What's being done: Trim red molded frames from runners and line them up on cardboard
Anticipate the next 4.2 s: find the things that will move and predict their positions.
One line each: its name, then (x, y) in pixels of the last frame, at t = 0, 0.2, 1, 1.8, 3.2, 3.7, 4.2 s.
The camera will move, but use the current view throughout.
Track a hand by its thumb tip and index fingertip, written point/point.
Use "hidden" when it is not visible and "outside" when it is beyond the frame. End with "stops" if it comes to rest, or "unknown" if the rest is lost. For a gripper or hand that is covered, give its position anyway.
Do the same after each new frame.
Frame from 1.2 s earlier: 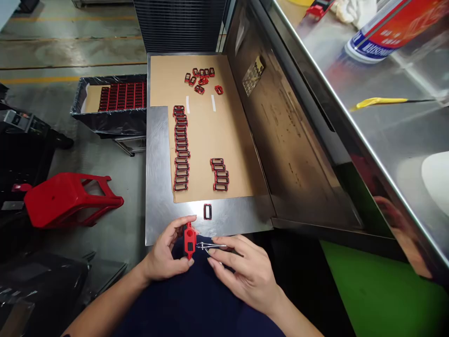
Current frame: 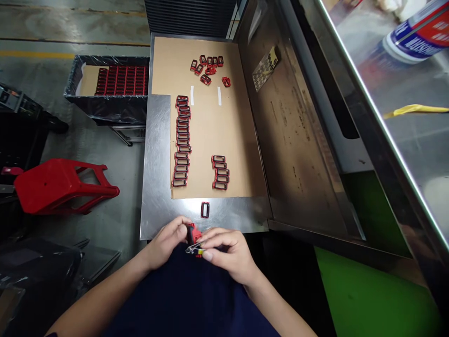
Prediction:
red and black molded frame: (193, 234) (196, 242) (194, 251) (193, 249) (217, 112) (200, 102) (200, 99)
metal nail clipper with yellow accent: (196, 249) (204, 245) (208, 260) (206, 260) (249, 210) stops
left hand: (188, 232)/(195, 225) (193, 257)/(198, 217) (189, 262)/(199, 227) (189, 260)/(198, 225) (219, 120)/(216, 105) (207, 104)/(198, 100) (223, 185)/(226, 179)
right hand: (203, 253)/(202, 247) (212, 245)/(209, 242) (204, 270)/(205, 269) (202, 272)/(199, 269) (250, 213)/(247, 212) unknown

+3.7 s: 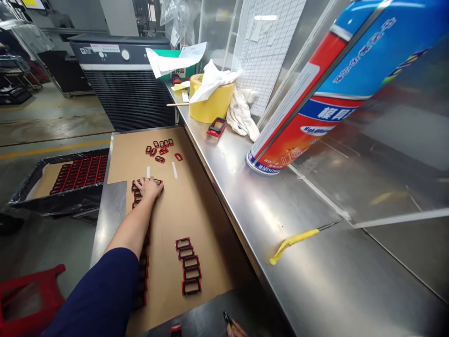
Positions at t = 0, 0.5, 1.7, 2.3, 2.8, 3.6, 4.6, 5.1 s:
red and black molded frame: (176, 331) (176, 331) outside outside outside outside outside (161, 203)
metal nail clipper with yellow accent: (230, 326) (230, 322) outside outside outside outside outside (207, 336)
left hand: (162, 184)/(154, 182) (185, 296)/(189, 282) outside outside outside outside outside (167, 210)/(159, 203)

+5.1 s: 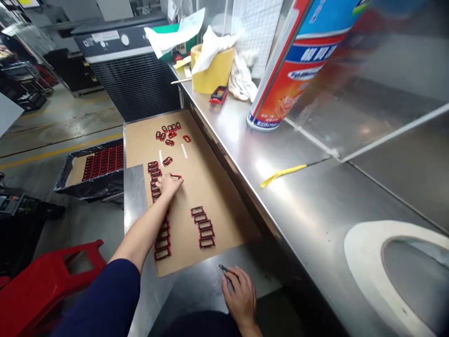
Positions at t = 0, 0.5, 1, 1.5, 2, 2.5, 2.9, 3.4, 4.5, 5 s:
red and black molded frame: (177, 178) (170, 161) (168, 165) stops
red and black molded frame: (197, 211) (197, 211) (198, 207) (173, 254) outside outside outside outside outside outside
metal nail clipper with yellow accent: (224, 271) (228, 266) (226, 268) (223, 287) outside outside outside outside outside outside
left hand: (182, 182)/(175, 177) (177, 159)/(168, 159) (193, 217)/(204, 208) (174, 266)/(174, 266) outside outside outside outside outside outside/(139, 324)
right hand: (228, 273)/(227, 269) (230, 272)/(227, 266) (229, 274)/(227, 271) (227, 295)/(226, 295) outside outside outside outside outside outside

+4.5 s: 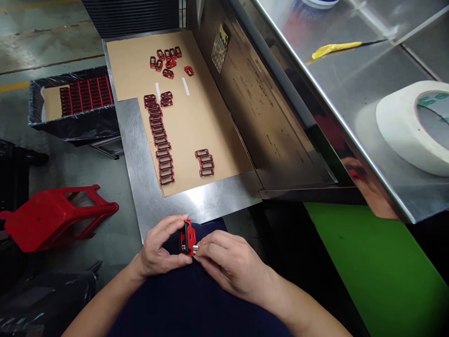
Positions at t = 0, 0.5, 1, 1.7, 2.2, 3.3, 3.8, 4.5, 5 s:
red and black molded frame: (187, 238) (169, 233) (176, 231) (196, 237) (195, 234) (178, 114) (169, 111) stops
red and black molded frame: (202, 153) (202, 153) (202, 153) (202, 153) (202, 153) (202, 153) (202, 153) (191, 211) (189, 246)
metal nail clipper with yellow accent: (196, 249) (197, 239) (203, 246) (206, 243) (205, 240) (222, 195) (221, 199) (211, 218) (202, 256)
left hand: (191, 260)/(185, 221) (169, 255)/(163, 210) (177, 254)/(172, 210) (196, 254)/(188, 206) (195, 248)/(185, 202) (184, 110)/(172, 108) (196, 152)/(205, 147) (194, 228)/(185, 210) (192, 265)/(181, 224)
right hand: (202, 256)/(197, 258) (206, 246)/(207, 243) (211, 251)/(210, 253) (211, 249)/(209, 250) (209, 247)/(207, 247) (224, 197)/(223, 202) (222, 199)/(219, 202) (218, 225)/(216, 225) (202, 262)/(197, 263)

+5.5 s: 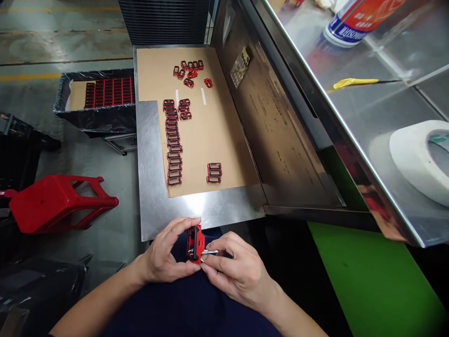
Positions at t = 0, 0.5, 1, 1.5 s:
red and black molded frame: (195, 243) (197, 240) (192, 234) (190, 215)
metal nail clipper with yellow accent: (210, 253) (206, 252) (209, 238) (226, 238)
left hand: (197, 263)/(194, 221) (198, 262)/(194, 216) (191, 257)/(183, 208) (189, 229)/(186, 192)
right hand: (208, 263)/(203, 261) (208, 259)/(207, 263) (215, 245)/(221, 250) (228, 240)/(223, 239)

